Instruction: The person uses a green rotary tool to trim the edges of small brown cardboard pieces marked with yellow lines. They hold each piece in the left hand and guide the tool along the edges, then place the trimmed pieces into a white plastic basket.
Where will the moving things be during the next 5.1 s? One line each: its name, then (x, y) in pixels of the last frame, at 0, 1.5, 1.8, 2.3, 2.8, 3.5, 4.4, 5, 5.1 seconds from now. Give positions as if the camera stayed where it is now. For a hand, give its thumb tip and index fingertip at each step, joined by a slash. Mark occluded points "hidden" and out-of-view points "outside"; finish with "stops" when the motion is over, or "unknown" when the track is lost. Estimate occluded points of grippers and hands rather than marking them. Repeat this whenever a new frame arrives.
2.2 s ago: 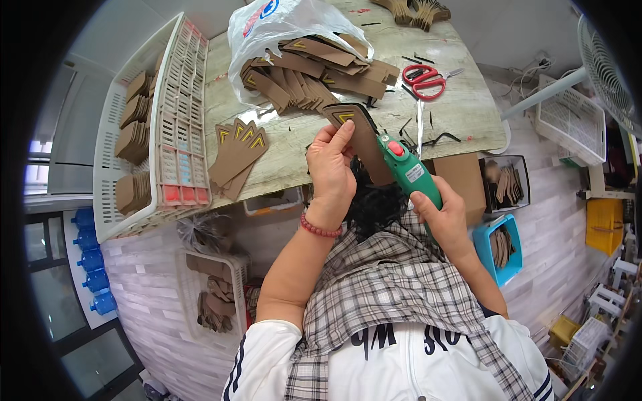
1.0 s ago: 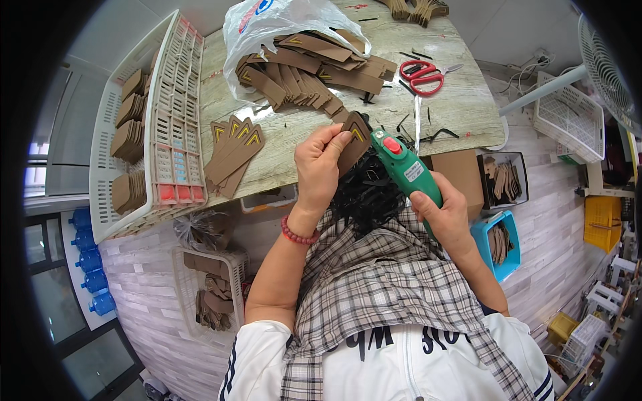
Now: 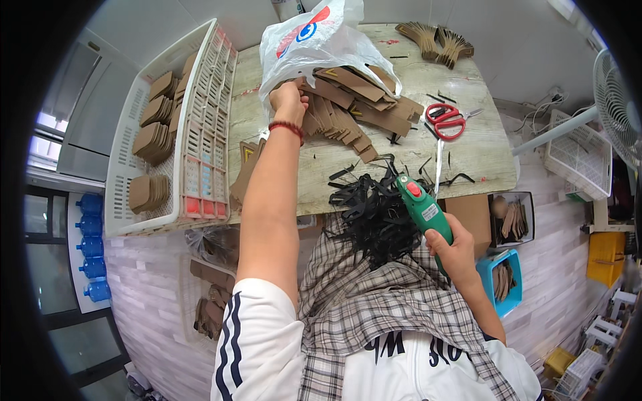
green electric trimming tool: (425, 210) (438, 204) (437, 207) (435, 209) (433, 210) (433, 209) (434, 207) (437, 212) (436, 212)
brown strip with yellow chevron: hidden (392, 182) (378, 172) (377, 174) (374, 170) (379, 181) (363, 187) (365, 149) (355, 138)
left hand: (298, 79)/(295, 84) (384, 161)/(386, 157) (376, 151)/(380, 145) (377, 157)/(380, 151) (371, 152)/(378, 147) (377, 161)/(384, 155) (382, 172)/(380, 169) (371, 170)/(376, 167) (374, 166)/(378, 160)
right hand: (426, 232)/(429, 220) (439, 229)/(439, 214) (436, 232)/(437, 216) stops

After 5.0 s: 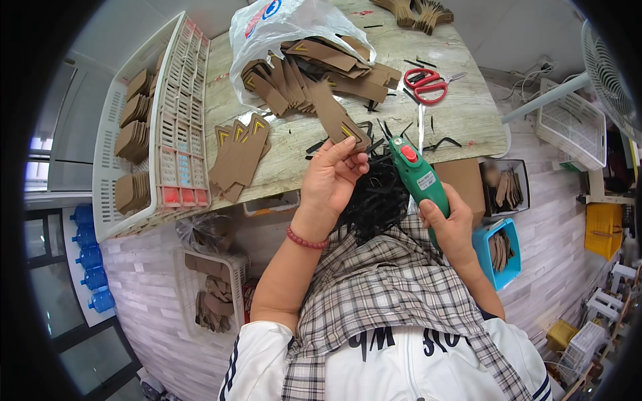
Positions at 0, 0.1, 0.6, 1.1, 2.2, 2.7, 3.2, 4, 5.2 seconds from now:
green electric trimming tool: (420, 178) (420, 178) (419, 179) (419, 181) (406, 179) (413, 181) (410, 182) (410, 176) (423, 176)
brown strip with yellow chevron: (336, 117) (324, 107) (326, 122) (322, 106) (229, 162) stops
bunch of brown chevron strips: (291, 84) (291, 84) (291, 84) hidden (301, 88) (280, 83) (326, 137) hidden (327, 119)
brown strip with yellow chevron: hidden hidden hidden hidden hidden hidden hidden (351, 141) (365, 154)
left hand: (345, 139)/(350, 136) (347, 134)/(351, 128) (360, 135)/(359, 129) (357, 137)/(355, 128) (309, 79)/(253, 73) (281, 87)/(251, 67) (316, 124)/(289, 121) (328, 119)/(330, 119) (358, 130)/(365, 127)

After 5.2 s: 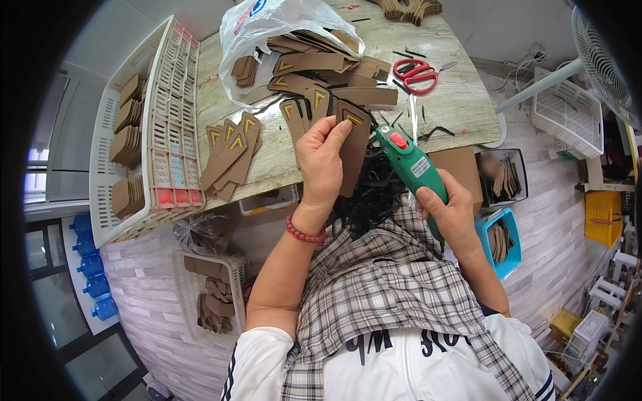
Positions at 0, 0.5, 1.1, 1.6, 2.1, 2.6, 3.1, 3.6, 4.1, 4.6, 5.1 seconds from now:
brown strip with yellow chevron: (353, 145) (348, 140) (333, 154) (239, 161) (239, 161) (239, 161) (239, 161) (239, 161) (239, 161) (239, 161) hidden
brown strip with yellow chevron: hidden hidden hidden (320, 129) (331, 121) (367, 124) (373, 141) (346, 135) (348, 141) (337, 148) (227, 152)
left hand: (346, 122)/(353, 119) (344, 126)/(348, 122) (343, 139)/(348, 134) (327, 108)/(310, 102) (325, 94)/(317, 92) (345, 104)/(337, 105) (354, 118)/(348, 119) (341, 113)/(338, 104) (346, 123)/(346, 114) (346, 133)/(349, 126) (259, 130)/(246, 122)

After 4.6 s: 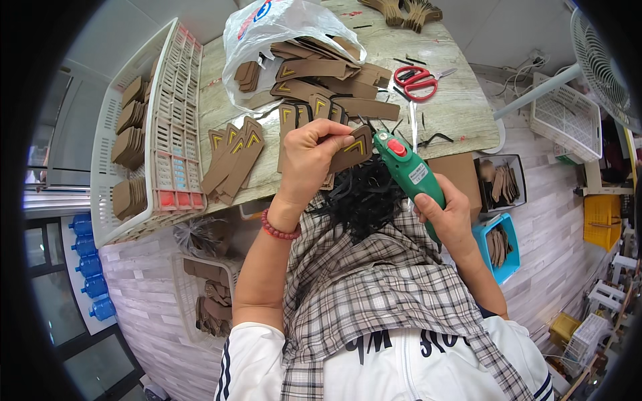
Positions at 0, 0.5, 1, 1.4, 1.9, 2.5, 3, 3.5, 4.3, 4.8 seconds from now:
green electric trimming tool: (412, 172) (408, 175) (400, 174) (392, 170) (401, 168) (405, 166) (402, 171) (403, 169) (393, 172) (392, 174)
brown strip with yellow chevron: (339, 154) (229, 156) (242, 166) stops
brown strip with yellow chevron: (286, 134) (286, 134) (280, 131) (322, 133) (355, 141) (355, 156) (341, 144) (345, 155) (275, 148) (253, 162)
left hand: (348, 139)/(350, 132) (261, 135)/(248, 127) (287, 117)/(274, 117) (302, 114)/(302, 114) (335, 125)/(332, 127) (344, 135)/(343, 131) (333, 132)/(335, 123) (343, 143)/(345, 136) (281, 134)/(282, 133) (313, 119)/(290, 111)
right hand: (415, 197)/(416, 181) (410, 198)/(412, 184) (403, 195)/(406, 183) (396, 191)/(398, 181) (404, 191)/(406, 179) (410, 191)/(410, 178) (407, 196)/(408, 182) (407, 195)/(409, 181) (398, 197)/(402, 181) (397, 196)/(400, 184)

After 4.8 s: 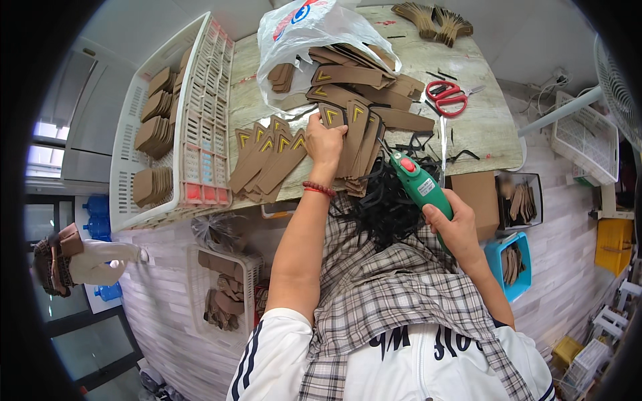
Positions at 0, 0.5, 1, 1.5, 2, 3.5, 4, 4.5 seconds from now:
green electric trimming tool: (421, 186) (424, 180) (432, 178) (434, 178) (430, 182) (436, 183) (432, 191) (429, 192)
brown strip with yellow chevron: (335, 136) (378, 144) (396, 156) (388, 163) (374, 153) (366, 116) (345, 111) (343, 117)
left hand: (345, 125)/(322, 115) (352, 123)/(352, 123) (373, 134)/(372, 134) (375, 141)/(377, 137) (366, 139)/(368, 132) (341, 145)/(345, 142) (369, 144)/(370, 138) (372, 144)/(370, 136)

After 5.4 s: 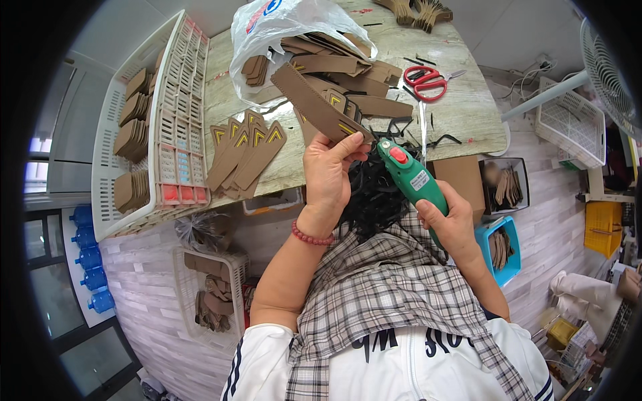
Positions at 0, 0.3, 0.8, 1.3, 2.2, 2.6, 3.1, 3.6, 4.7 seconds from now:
green electric trimming tool: (414, 177) (407, 175) (411, 176) (413, 162) (421, 160) (419, 166) (420, 164) (417, 164) (406, 168)
brown strip with yellow chevron: (318, 106) (289, 114) (246, 152) (246, 152) (246, 152) (246, 152) (246, 152) (246, 152) hidden
brown strip with yellow chevron: hidden hidden (342, 125) (347, 112) (381, 148) (358, 133) (361, 144) (332, 147) (247, 153)
left hand: (356, 135)/(352, 126) (326, 133)/(321, 126) (342, 115)/(327, 106) (333, 97)/(329, 96) (369, 126)/(366, 126) (349, 116)/(353, 108) (359, 128)/(363, 121) (347, 133)/(349, 129) (323, 109)/(321, 102)
right hand: (417, 203)/(419, 186) (409, 200)/(414, 184) (413, 198)/(416, 186) (414, 185)/(417, 176) (422, 185)/(424, 173) (419, 191)/(421, 177) (422, 191)/(422, 176) (419, 191)/(422, 175) (409, 191)/(412, 182)

